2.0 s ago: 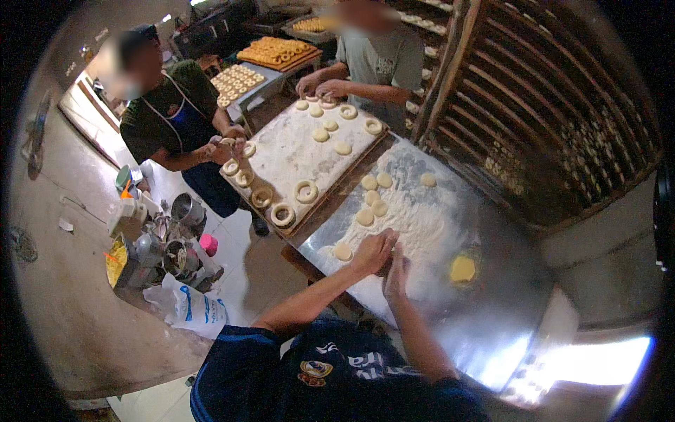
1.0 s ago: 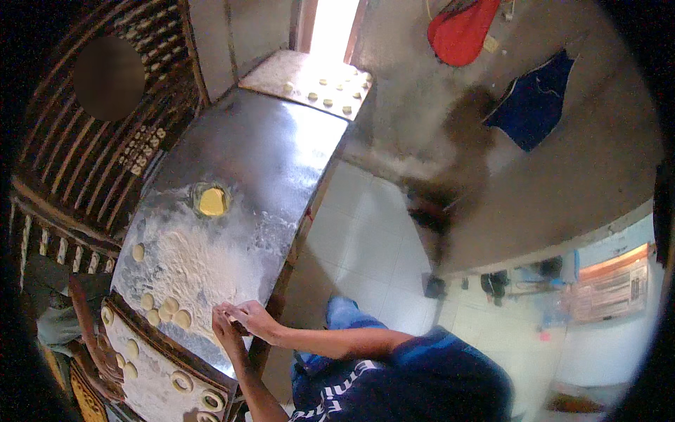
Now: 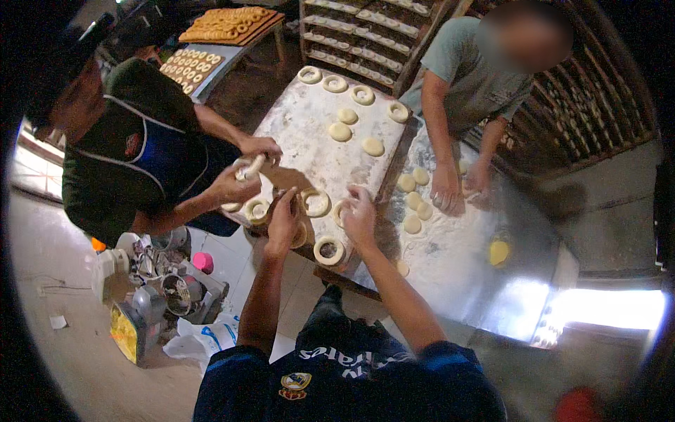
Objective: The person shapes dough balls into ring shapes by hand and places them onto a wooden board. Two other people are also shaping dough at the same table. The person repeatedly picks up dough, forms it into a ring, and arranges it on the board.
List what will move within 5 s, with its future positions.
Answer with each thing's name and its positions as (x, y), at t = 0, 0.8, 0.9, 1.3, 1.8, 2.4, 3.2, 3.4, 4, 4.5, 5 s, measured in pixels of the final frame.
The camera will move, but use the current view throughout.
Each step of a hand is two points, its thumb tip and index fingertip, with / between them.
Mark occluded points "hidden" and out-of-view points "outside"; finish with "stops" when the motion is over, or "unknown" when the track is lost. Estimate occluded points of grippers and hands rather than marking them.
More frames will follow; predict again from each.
pale dough piece: (402, 268) (398, 271) (409, 263) (453, 253) (473, 272) (443, 273) (364, 181) stops
pale dough piece: (424, 211) (424, 211) (424, 211) (424, 211) (424, 211) (424, 211) (424, 211) (424, 211) (420, 212) (442, 238) (473, 258)
left hand: (301, 199)/(298, 189) (378, 241)/(375, 233) (401, 251)/(398, 243) (449, 254)/(445, 246) (477, 258)/(473, 252) (443, 247)/(434, 249) (358, 186)/(355, 175) (348, 185)/(347, 170) (366, 184)/(362, 176) (444, 238)/(441, 235) (469, 243)/(471, 238)
right hand: (346, 200)/(352, 191) (392, 272)/(402, 265) (407, 264)/(417, 261) (446, 251)/(456, 247) (485, 258)/(469, 263) (457, 253)/(439, 261) (366, 186)/(372, 179) (391, 185)/(397, 182) (421, 213)/(427, 208) (440, 242)/(448, 239) (493, 245)/(476, 251)

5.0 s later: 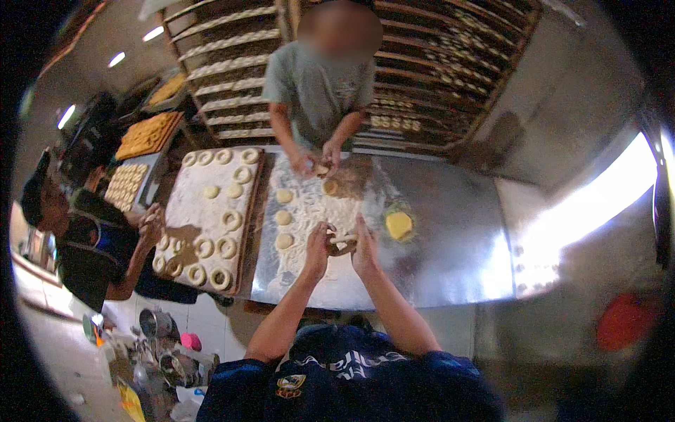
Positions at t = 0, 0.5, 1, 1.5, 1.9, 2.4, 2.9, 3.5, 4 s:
pale dough piece: (341, 239) (308, 248) (258, 248) (212, 221) (216, 224) (210, 222) stops
pale dough piece: (284, 242) (284, 242) (284, 242) (284, 242) (286, 248) (288, 255) (311, 243) (329, 250) (281, 245)
left hand: (328, 228)/(334, 224) (293, 233)/(301, 241) (247, 236)/(255, 241) (208, 222)/(210, 217) (209, 222)/(209, 216) (232, 230)/(232, 225) (308, 243)/(307, 244) (325, 226)/(323, 232) (265, 231)/(278, 241)
right hand: (360, 218)/(346, 233) (315, 230)/(305, 246) (256, 241)/(262, 255) (218, 223)/(221, 217) (271, 221)/(275, 216) (291, 257)/(293, 246) (317, 248)/(323, 241) (340, 225)/(325, 239) (284, 233)/(281, 242)

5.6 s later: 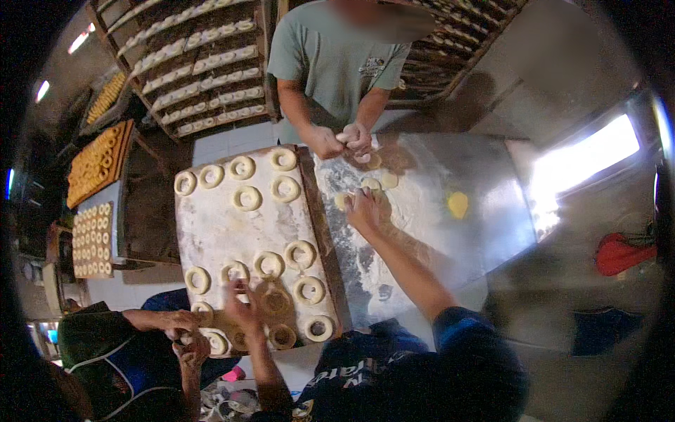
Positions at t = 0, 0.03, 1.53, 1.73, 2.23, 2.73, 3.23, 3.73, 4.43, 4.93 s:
pale dough piece: (344, 200) (343, 200) (441, 261) (432, 272) (406, 268) (322, 244) (291, 219) stops
pale dough piece: (388, 180) (388, 180) (388, 180) (388, 180) (388, 180) (388, 180) (388, 180) (372, 185) (414, 231) (416, 245)
left hand: (243, 284)/(236, 277) (250, 284)/(243, 277) (436, 246)/(427, 252) (417, 257)/(419, 264) (391, 254)/(388, 252) (313, 239)/(307, 232) (278, 224)/(273, 213) (318, 233)/(310, 227) (413, 234)/(406, 228) (416, 234)/(404, 237)
right hand: (348, 203)/(355, 193) (345, 203)/(353, 193) (436, 244)/(429, 262) (433, 253)/(423, 270) (409, 257)/(397, 264) (329, 231)/(322, 236) (351, 220)/(355, 214) (369, 189)/(375, 174) (419, 225)/(413, 217) (423, 223)/(409, 240)

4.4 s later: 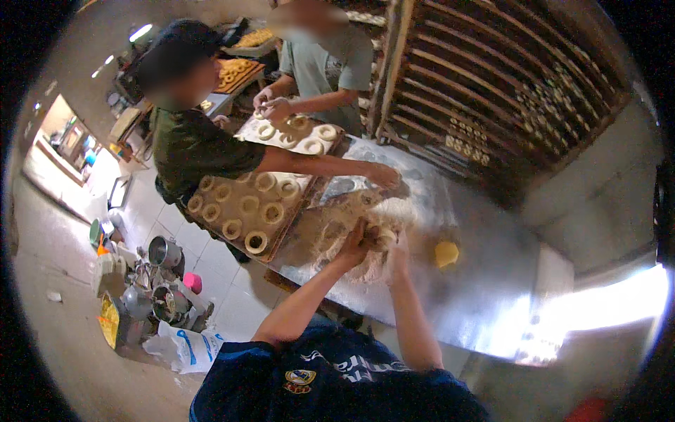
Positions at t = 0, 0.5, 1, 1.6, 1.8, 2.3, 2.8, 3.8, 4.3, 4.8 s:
pale dough piece: (380, 236) (367, 239) (331, 231) (276, 196) (273, 169) (266, 155) (266, 155) hidden hidden hidden
left hand: (372, 231)/(373, 228) (367, 220)/(362, 224) (323, 214)/(325, 221) (269, 181)/(284, 189) (272, 169)/(277, 165) (277, 160)/(275, 157) (282, 164)/(277, 154) (250, 302)/(250, 300) (283, 276)/(282, 274) (278, 421)/(274, 420)
right hand: (388, 236)/(389, 228) (383, 223)/(364, 231) (351, 217)/(328, 228) (280, 190)/(284, 205) (280, 164)/(284, 170) (326, 180)/(332, 177) (407, 297)/(411, 294) (407, 295)/(416, 289) (406, 298)/(414, 294) (401, 291)/(408, 285)

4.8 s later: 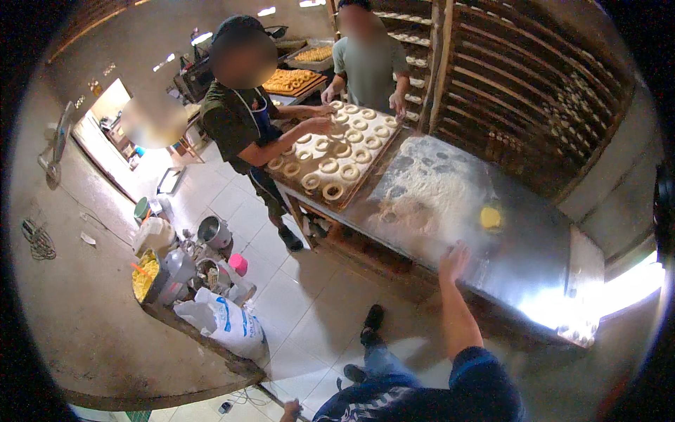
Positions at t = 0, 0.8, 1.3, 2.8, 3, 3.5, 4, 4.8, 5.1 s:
pale dough piece: hidden hidden hidden (348, 183) (348, 182) (425, 196) (415, 196) stops
pale dough piece: hidden hidden hidden (333, 196) (332, 199) (397, 208) stops
pale dough piece: hidden hidden hidden (330, 175) (330, 175) (330, 179) (329, 183) (408, 183) (411, 184)
pale dough piece: hidden hidden hidden (316, 184) (316, 184) (314, 186) (312, 188) (391, 206) (301, 187)
left hand: (307, 399)/(303, 398) (315, 337)/(314, 335) (310, 312)/(313, 316) (342, 206)/(336, 198) (341, 212)/(336, 204) (383, 213)/(381, 201) (320, 194)/(310, 180) (391, 211)/(392, 202) (312, 184)/(309, 182)
right hand: (453, 248)/(460, 242) (454, 249)/(462, 247) (455, 255)/(460, 252) (345, 191)/(355, 186) (345, 194)/(352, 186) (410, 206)/(417, 201) (324, 183)/(329, 172) (411, 185)/(415, 179) (340, 172)/(343, 168)

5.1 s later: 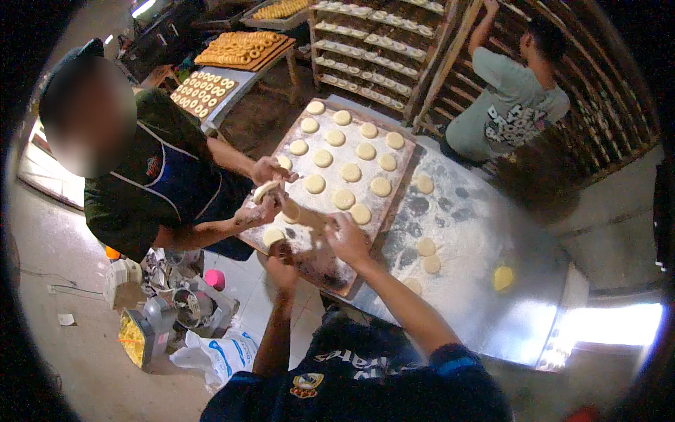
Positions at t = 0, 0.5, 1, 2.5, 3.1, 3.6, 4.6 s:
pale dough piece: (281, 253) (283, 245) (399, 261) hidden (395, 259) stops
pale dough piece: (289, 213) (301, 227) (442, 246) (382, 260) (433, 275) (454, 301) (333, 270)
left hand: (295, 249)/(290, 242) (297, 254)/(291, 241) (398, 269)/(395, 255) (379, 263)/(379, 257) (425, 271)/(431, 264) (461, 282)/(453, 288) (321, 274)/(319, 262)
right hand: (332, 231)/(335, 220) (307, 238)/(313, 227) (440, 250)/(448, 241) (381, 266)/(393, 263) (453, 266)/(436, 268) (477, 290)/(461, 303) (353, 266)/(353, 255)

